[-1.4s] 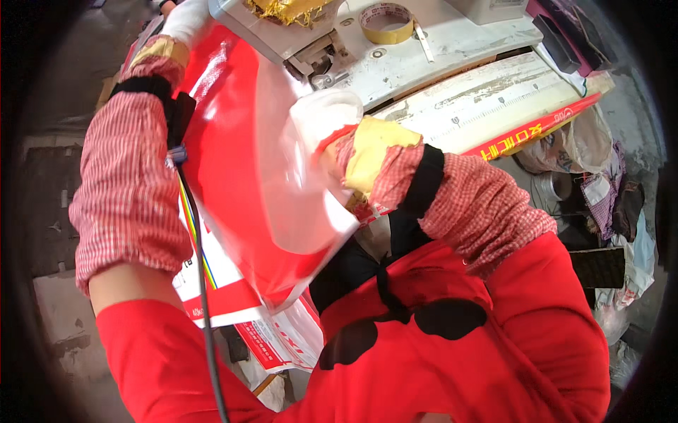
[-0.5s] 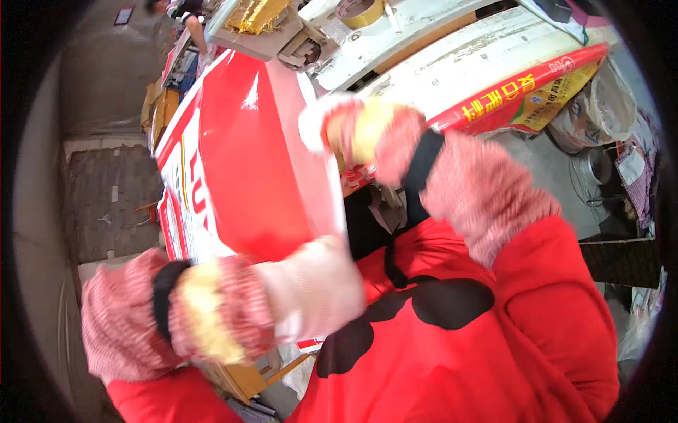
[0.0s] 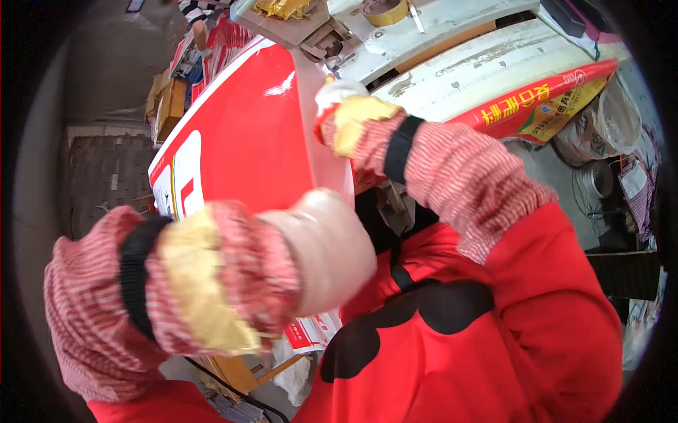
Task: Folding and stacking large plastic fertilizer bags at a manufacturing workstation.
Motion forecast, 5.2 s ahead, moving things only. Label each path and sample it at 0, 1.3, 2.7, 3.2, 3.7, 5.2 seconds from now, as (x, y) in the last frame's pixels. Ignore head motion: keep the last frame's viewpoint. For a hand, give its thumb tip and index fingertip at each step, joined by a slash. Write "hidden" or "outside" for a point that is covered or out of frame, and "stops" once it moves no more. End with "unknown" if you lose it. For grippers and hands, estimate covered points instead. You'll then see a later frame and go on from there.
red and white LUXI fertilizer bag: (244, 148) (233, 161) (135, 171) (270, 198) (251, 296) (309, 299)
left hand: (297, 287)/(293, 283) (245, 98)/(252, 94) (111, 264)/(96, 252) (245, 313)/(256, 296) (260, 375)/(261, 369) (262, 210)/(243, 201)
right hand: (341, 98)/(350, 97) (289, 102)/(278, 117) (207, 198)/(210, 190) (353, 267)/(336, 259) (248, 187)/(246, 190) (312, 289)/(320, 290)

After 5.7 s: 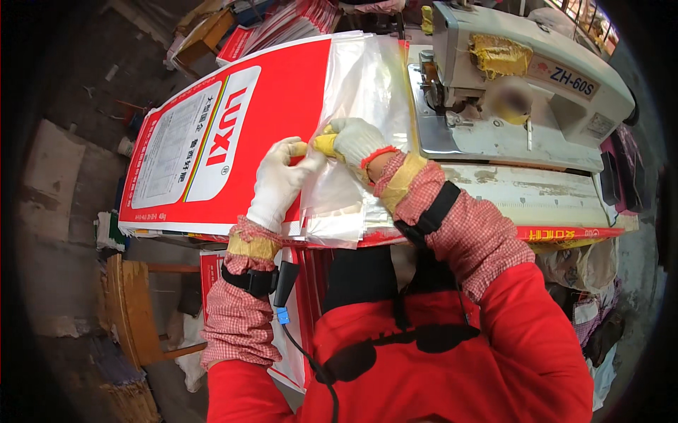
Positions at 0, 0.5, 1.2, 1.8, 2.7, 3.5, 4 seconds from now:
red and white LUXI fertilizer bag: (249, 137) (210, 142) (267, 198) (265, 219) (342, 222) (400, 242) (399, 227)
left hand: (312, 157)/(306, 153) (236, 160)/(233, 163) (298, 139)/(314, 103) (318, 59)/(318, 52) outside (398, 78)/(399, 73) (401, 107)/(409, 104)
right hand: (314, 140)/(319, 141) (294, 233)/(289, 227) (290, 122)/(302, 108) (278, 180)/(268, 167) (436, 188)/(421, 178) (469, 270)/(458, 260) (466, 292)/(467, 285)

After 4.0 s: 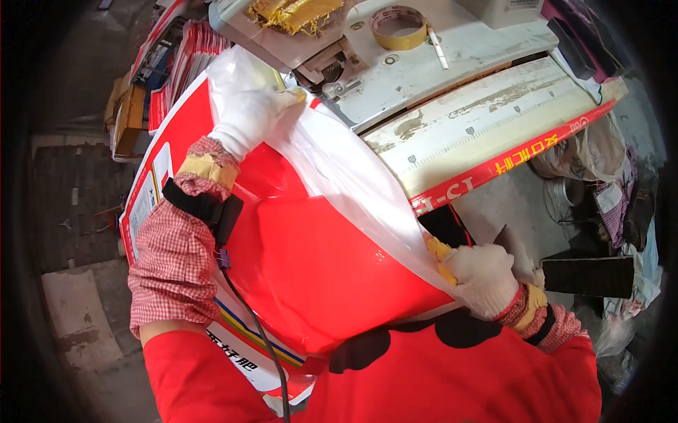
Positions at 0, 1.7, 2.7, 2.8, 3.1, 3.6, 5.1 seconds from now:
red and white LUXI fertilizer bag: (312, 259) (264, 206) (223, 168) (217, 173) (229, 157) (206, 168) (207, 301)
left hand: (287, 105)/(294, 97) (385, 377)/(375, 368) (330, 327)/(317, 301) (367, 326)/(366, 300) (394, 294)/(392, 279) (337, 310)/(329, 311) (119, 321)/(110, 318)
right hand: (443, 268)/(445, 256) (364, 178)/(374, 183) (316, 117)/(310, 124) (305, 112)/(297, 120) (287, 110)/(277, 123) (336, 139)/(341, 141) (317, 410)/(306, 397)

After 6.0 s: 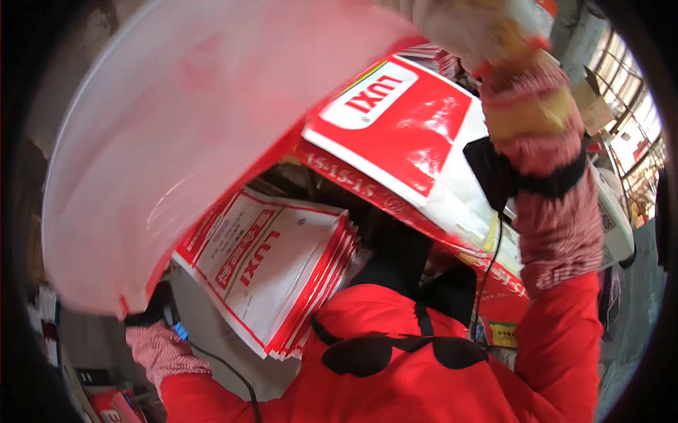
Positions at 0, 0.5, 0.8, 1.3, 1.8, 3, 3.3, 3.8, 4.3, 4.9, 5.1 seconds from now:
red and white LUXI fertilizer bag: (201, 137) (190, 223) (209, 247) (250, 259) (329, 264) stops
red and white LUXI fertilizer bag: (392, 116) (392, 116) (392, 116) (392, 116) (392, 116) (414, 99) (413, 129) (396, 164) (376, 176) (461, 188) (459, 198)
left hand: (136, 233)/(138, 221) (211, 318)/(218, 318) (246, 345)/(255, 343) (229, 345)/(234, 357) (310, 203)/(302, 181) (425, 116)/(416, 118) (369, 269)/(375, 269) (485, 125)/(501, 126) (476, 109)/(475, 103) (535, 58)/(521, 46) (527, 71)/(521, 65)
right hand: (442, 77)/(438, 54) (314, 192)/(312, 191) (320, 222)/(329, 229) (325, 230)/(328, 229) (336, 269)/(328, 267) (441, 157)/(442, 152) (490, 128)/(492, 118) (433, 141)/(428, 130) (400, 160)/(394, 149) (485, 234)/(496, 226) (504, 229)/(520, 212)

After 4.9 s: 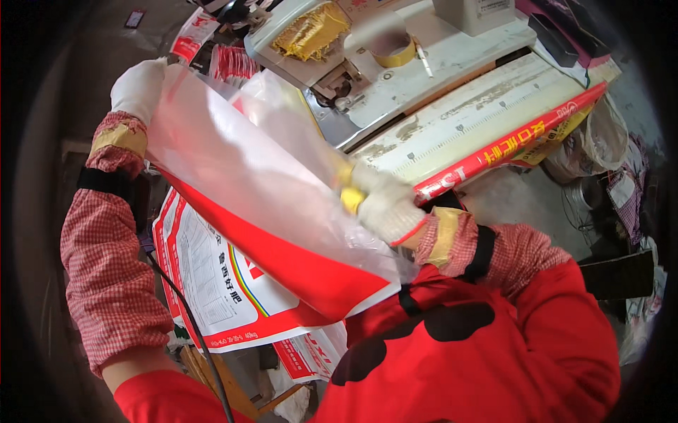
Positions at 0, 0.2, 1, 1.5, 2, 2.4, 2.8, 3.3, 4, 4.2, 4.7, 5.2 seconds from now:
red and white LUXI fertilizer bag: (270, 233) (276, 241) (323, 257) (330, 240) (293, 180) (288, 243) (251, 180) (272, 169) (251, 148) (249, 158) (267, 168) (252, 161)
left hand: (165, 62)/(158, 71) (180, 74)/(179, 74) (279, 91)/(278, 88) (305, 105)/(311, 100) (253, 54)/(252, 51) (379, 189)/(395, 144) (228, 270)/(209, 247) (309, 296)/(303, 286) (301, 246)/(309, 232) (333, 266)/(337, 253) (400, 286)/(404, 276) (343, 260)/(351, 249)
right hand: (345, 202)/(346, 178) (335, 197)/(333, 151) (390, 233)/(377, 220) (439, 246)/(429, 212) (368, 174)/(351, 149) (348, 128)/(335, 130) (335, 144)/(336, 145) (356, 171)/(354, 157) (355, 130)/(354, 131) (363, 135)/(365, 135) (363, 135)/(368, 133) (344, 145)/(350, 149)

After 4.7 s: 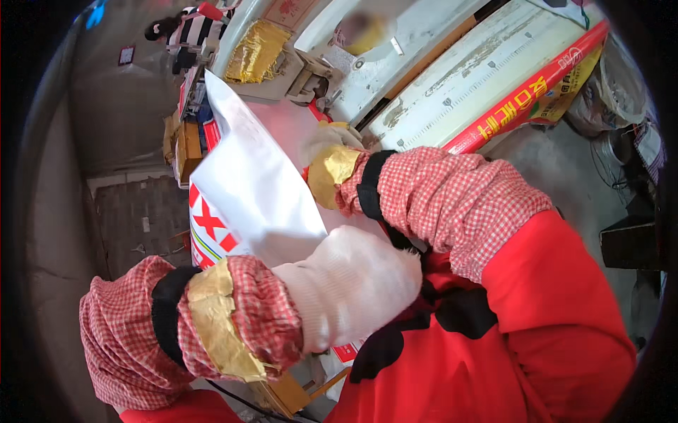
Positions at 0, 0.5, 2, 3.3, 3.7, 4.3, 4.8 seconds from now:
red and white LUXI fertilizer bag: (254, 190) (239, 189) (254, 316) (342, 320) (321, 334) stops
red and white LUXI fertilizer bag: (213, 190) (213, 190) (213, 190) (213, 190) (241, 234) (241, 222) (240, 224)
left hand: (384, 289)/(390, 278) (327, 268)/(332, 258) (285, 348)/(293, 337) (357, 351)/(350, 357) (297, 207)/(280, 200) (288, 205)/(282, 201) (274, 205)/(276, 205)
right hand: (352, 130)/(355, 127) (339, 141)/(347, 144) (332, 156)/(321, 184) (348, 270)/(353, 274) (330, 297)/(330, 300) (278, 154)/(282, 160) (267, 195)/(281, 189)

